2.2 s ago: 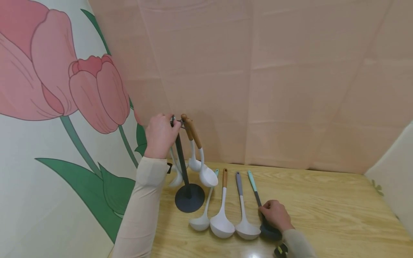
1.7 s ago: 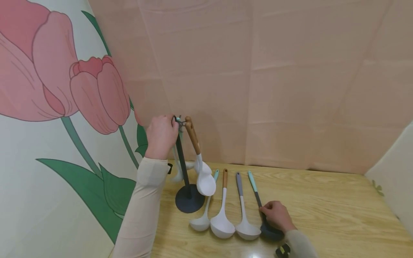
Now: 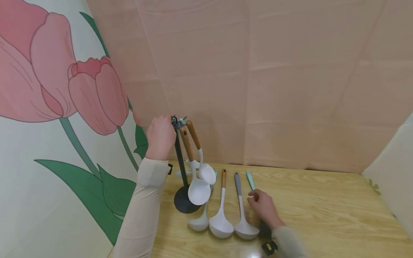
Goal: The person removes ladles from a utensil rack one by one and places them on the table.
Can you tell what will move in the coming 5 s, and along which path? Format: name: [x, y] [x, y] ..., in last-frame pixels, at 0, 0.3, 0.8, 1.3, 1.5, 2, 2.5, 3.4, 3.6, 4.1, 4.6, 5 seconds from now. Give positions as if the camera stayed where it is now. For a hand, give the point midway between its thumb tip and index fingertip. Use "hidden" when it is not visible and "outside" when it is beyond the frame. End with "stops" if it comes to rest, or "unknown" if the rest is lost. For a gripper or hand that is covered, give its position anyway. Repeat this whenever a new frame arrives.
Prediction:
right hand: [257, 198] [244, 194] [223, 187] [212, 184] [210, 181] [204, 176] [199, 176] [198, 179] [198, 179] stops

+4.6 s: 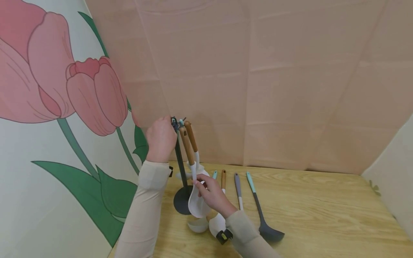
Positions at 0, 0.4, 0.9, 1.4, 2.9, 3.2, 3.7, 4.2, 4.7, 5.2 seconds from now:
white ladle with slim wooden handle: [194, 173] [194, 172] [193, 172] [196, 173] [198, 176] [199, 176] [202, 175] [208, 176] [213, 176] [220, 178]
right hand: [200, 182] [201, 181] [200, 181] [201, 181] [205, 185] [206, 185] [208, 184] [214, 184] [219, 184] [227, 186]

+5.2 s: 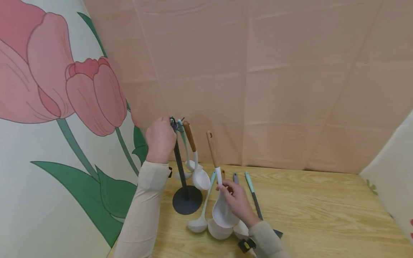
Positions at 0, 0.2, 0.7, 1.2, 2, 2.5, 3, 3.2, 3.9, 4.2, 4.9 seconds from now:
white ladle with slim wooden handle: [219, 178] [222, 179] [227, 182] [231, 189] [241, 189] [251, 188] [260, 188] [265, 186] [280, 186] [283, 187] [284, 200]
right hand: [226, 186] [228, 187] [233, 189] [238, 196] [248, 194] [257, 193] [266, 191] [271, 189] [285, 188] [290, 189] [291, 202]

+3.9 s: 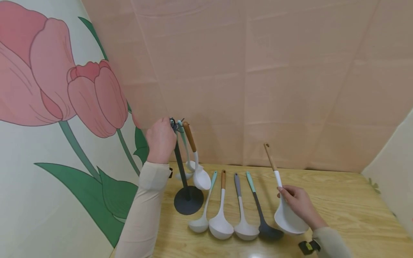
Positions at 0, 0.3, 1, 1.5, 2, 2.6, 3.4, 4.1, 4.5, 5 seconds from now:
white ladle with slim wooden handle: [281, 186] [284, 187] [285, 200] [283, 206] stops
right hand: [286, 188] [291, 189] [293, 202] [290, 207] [290, 209] [293, 213] [293, 212] [292, 203] [266, 197] [231, 191]

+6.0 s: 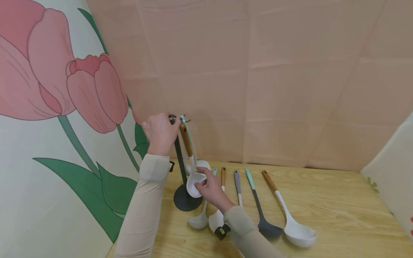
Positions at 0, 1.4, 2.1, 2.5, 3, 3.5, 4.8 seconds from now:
white ladle with thick wooden handle: [192, 162] [190, 169] [193, 169] [193, 170] [195, 170] [198, 170] [209, 171]
right hand: [204, 176] [196, 180] [198, 181] [199, 182] [200, 182] [203, 182] [213, 183]

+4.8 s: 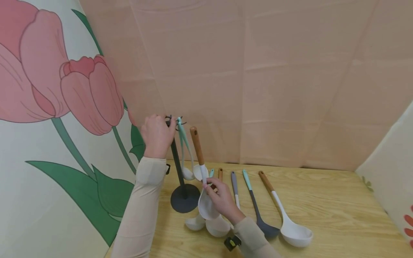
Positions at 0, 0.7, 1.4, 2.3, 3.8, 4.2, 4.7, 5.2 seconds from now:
white ladle with thick wooden handle: [203, 173] [210, 173] [218, 176] [228, 179] [249, 183] [255, 184] [263, 184] [272, 182]
right hand: [209, 184] [217, 184] [224, 187] [235, 189] [256, 194] [262, 195] [270, 195] [279, 192]

